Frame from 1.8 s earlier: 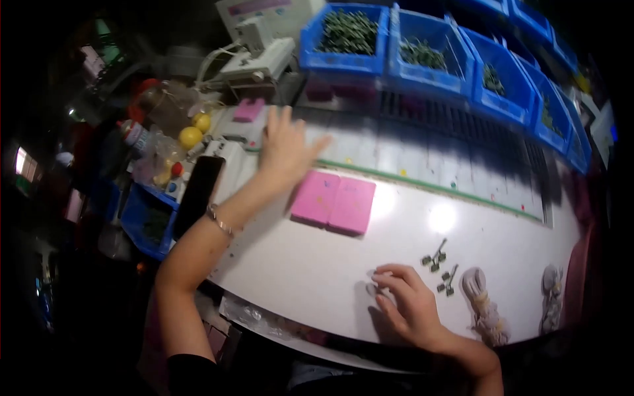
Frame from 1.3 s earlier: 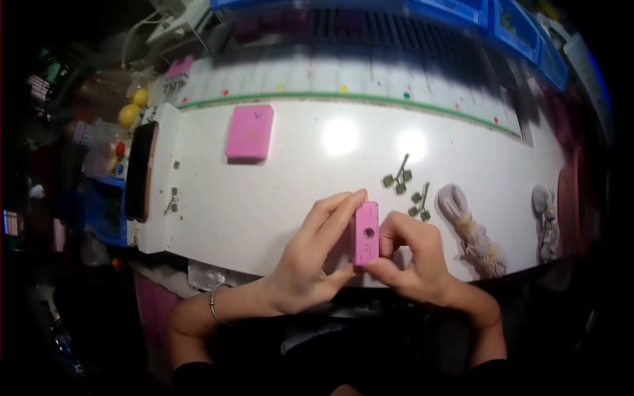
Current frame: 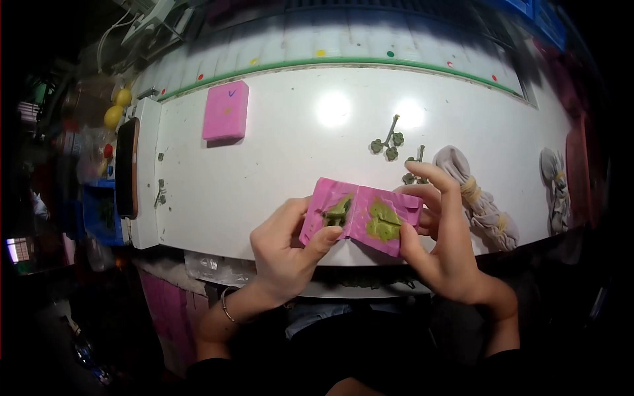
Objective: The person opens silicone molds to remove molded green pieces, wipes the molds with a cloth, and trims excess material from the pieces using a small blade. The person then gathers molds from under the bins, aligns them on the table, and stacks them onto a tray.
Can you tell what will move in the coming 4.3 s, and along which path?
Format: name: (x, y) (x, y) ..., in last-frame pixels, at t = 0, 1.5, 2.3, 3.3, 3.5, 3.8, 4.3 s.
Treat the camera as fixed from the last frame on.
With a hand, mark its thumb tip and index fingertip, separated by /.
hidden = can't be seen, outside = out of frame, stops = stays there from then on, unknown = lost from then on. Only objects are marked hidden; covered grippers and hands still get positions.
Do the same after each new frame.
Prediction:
pink silicone mold: (359, 216) (368, 219) (395, 243) (364, 212) (369, 215) (382, 270) (392, 274)
green molded sprig: (337, 210) (358, 182) hidden (425, 223) (424, 210) stops
left hand: (337, 228)/(323, 198) (317, 192)/(382, 196) (364, 265)/(408, 201) (313, 179)/(382, 198) (312, 178)/(379, 197) (371, 211)/(400, 216) (347, 277)/(417, 211)
right hand: (402, 230)/(397, 203) (383, 217)/(397, 203) (448, 257)/(445, 239) (438, 202)/(442, 196) (421, 194)/(428, 170) (369, 206)/(355, 185) (377, 189)/(371, 188)

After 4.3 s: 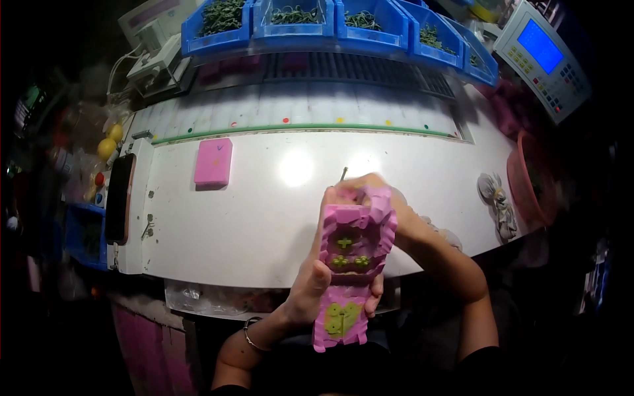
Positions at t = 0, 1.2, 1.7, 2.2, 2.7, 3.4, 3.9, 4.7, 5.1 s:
pink silicone mold: (349, 275) (351, 236) (331, 226) (337, 228) (342, 233) (344, 246) (339, 244) (355, 247) (354, 247)
gray bundled cloth: (431, 227) (378, 226) (369, 255) (367, 249) (420, 225) (430, 238) (416, 225) (383, 229) (406, 227)
left hand: (314, 257)/(361, 227) (319, 207)/(358, 211) (309, 213)/(331, 194) (322, 214)/(322, 186) (322, 215)/(327, 212) (322, 210)/(354, 218) (313, 208)/(352, 216) (329, 217)/(358, 219) (331, 218)/(366, 236)
right hand: (330, 210)/(326, 212) (367, 248)/(351, 219) (391, 278)/(351, 248) (377, 281)/(352, 246) (420, 240)/(399, 207) (386, 267)/(374, 263) (418, 234)/(403, 201) (376, 246)/(359, 222) (403, 246)/(390, 221)

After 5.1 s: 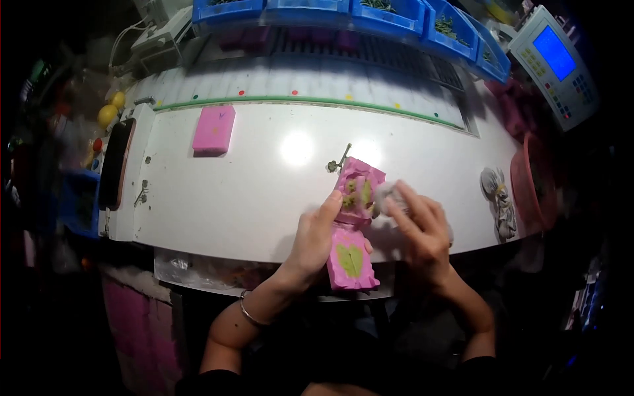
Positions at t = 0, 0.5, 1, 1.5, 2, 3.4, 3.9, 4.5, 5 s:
pink silicone mold: (353, 224) (347, 225) (355, 230) (369, 259) (362, 249) (358, 244) (365, 227) (344, 223) (314, 201)
gray bundled cloth: (408, 209) (406, 214) (434, 205) (443, 213) stops
left hand: (332, 190)/(366, 213) (325, 190)/(359, 209) (333, 195)/(363, 208) (381, 246)/(387, 232) (360, 227)/(365, 210) (356, 240)/(356, 212) (340, 231)/(351, 209) (344, 235)/(339, 207) (264, 160)/(334, 186)
right hand: (403, 229)/(392, 200) (399, 211)/(401, 180) (427, 204)/(434, 175) (383, 218)/(383, 213) (376, 232)/(377, 206) (371, 230)/(369, 206) (371, 238)/(383, 216) (353, 233)/(357, 209) (336, 199)/(338, 165)

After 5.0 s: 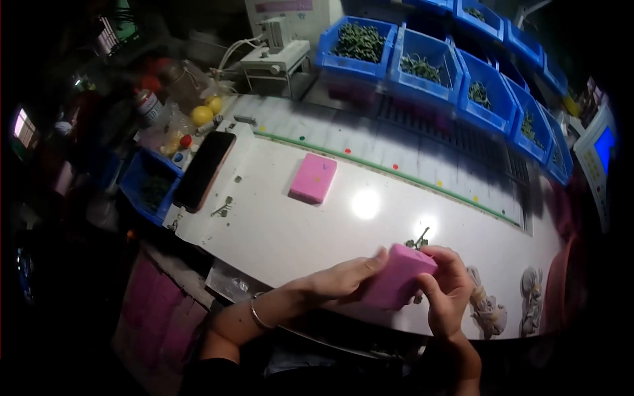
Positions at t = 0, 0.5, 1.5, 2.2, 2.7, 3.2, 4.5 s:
pink silicone mold: (398, 277) (272, 95) (269, 95) hidden hidden hidden hidden
pink silicone mold: (313, 178) (313, 178) (313, 178) (378, 258) (383, 289) (387, 287) (399, 282)
left hand: (374, 236)/(415, 268) (274, 99)/(261, 92) (269, 100)/(260, 102) (373, 281)/(391, 228) (374, 320)/(386, 260) (388, 292)/(390, 248) (393, 285)/(379, 295)
right hand: (414, 280)/(423, 251) (384, 268)/(383, 260) (373, 273)/(371, 266) (391, 286)/(394, 288) (371, 310)/(382, 299) (388, 303)/(387, 296) (385, 297)/(398, 300)

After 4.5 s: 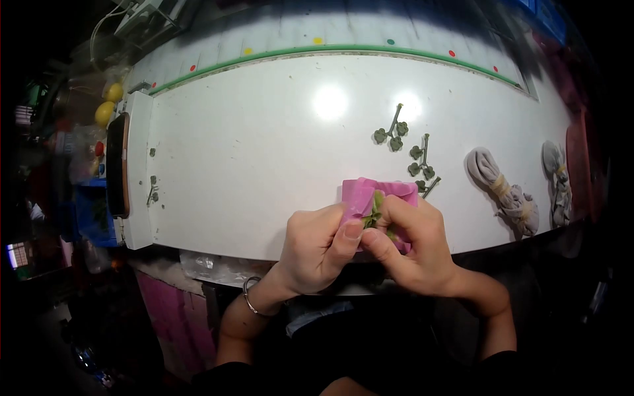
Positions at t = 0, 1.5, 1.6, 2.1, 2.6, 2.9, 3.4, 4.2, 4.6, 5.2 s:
pink silicone mold: (376, 206) (306, 292) (271, 256) (369, 321) (362, 290) (360, 266) (364, 271) (374, 265) (389, 247) (382, 252)
gray bundled cloth: (502, 192) (502, 192) (502, 192) (502, 192) (502, 192) (502, 192) (502, 192) (502, 192) (502, 192) (487, 179)
green molded sprig: (371, 218) hidden (257, 202) (381, 230) (373, 232) (373, 226) (383, 234) (397, 209) (411, 179) (427, 136)
left hand: (363, 221)/(354, 233) (268, 320)/(341, 181) (183, 247)/(311, 160) (292, 298)/(378, 168) (327, 303)/(382, 188) (326, 271)/(376, 191) (339, 237)/(383, 204) (333, 223)/(386, 206) (366, 193)/(399, 178) (356, 175)/(393, 168)
right hand: (362, 236)/(383, 234) (378, 279)/(352, 297) (361, 287)/(339, 303) (415, 198)/(391, 203) (451, 213)/(419, 201) (411, 241)/(401, 239) (400, 277)/(398, 268) (447, 271)/(461, 247) (414, 210)/(416, 177) (488, 195)/(484, 153)

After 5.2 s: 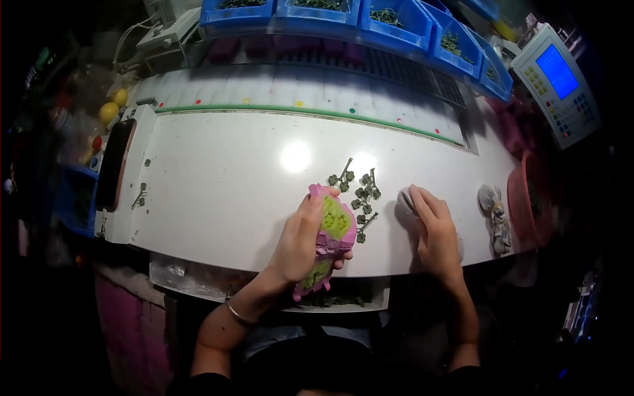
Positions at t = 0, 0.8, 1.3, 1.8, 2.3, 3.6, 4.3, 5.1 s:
pink silicone mold: (330, 241) (332, 238) (330, 239) (340, 241) (324, 222) (375, 219) (317, 198) (163, 66)
gray bundled cloth: (421, 216) (376, 221) (372, 230) (368, 211) (380, 228) (439, 232) stops
left hand: (315, 196)/(341, 198) (322, 192)/(348, 197) (318, 193)/(346, 190) (323, 198)/(358, 221) (301, 181)/(342, 194) (346, 202)/(366, 201) (284, 162)/(331, 197) (167, 77)/(154, 72)
right hand: (419, 225)/(414, 192) (371, 251)/(360, 204) (374, 248)/(357, 207) (361, 252)/(353, 199) (382, 246)/(367, 210) (389, 222)/(393, 199) (342, 197)/(349, 149) (308, 213)/(303, 190)

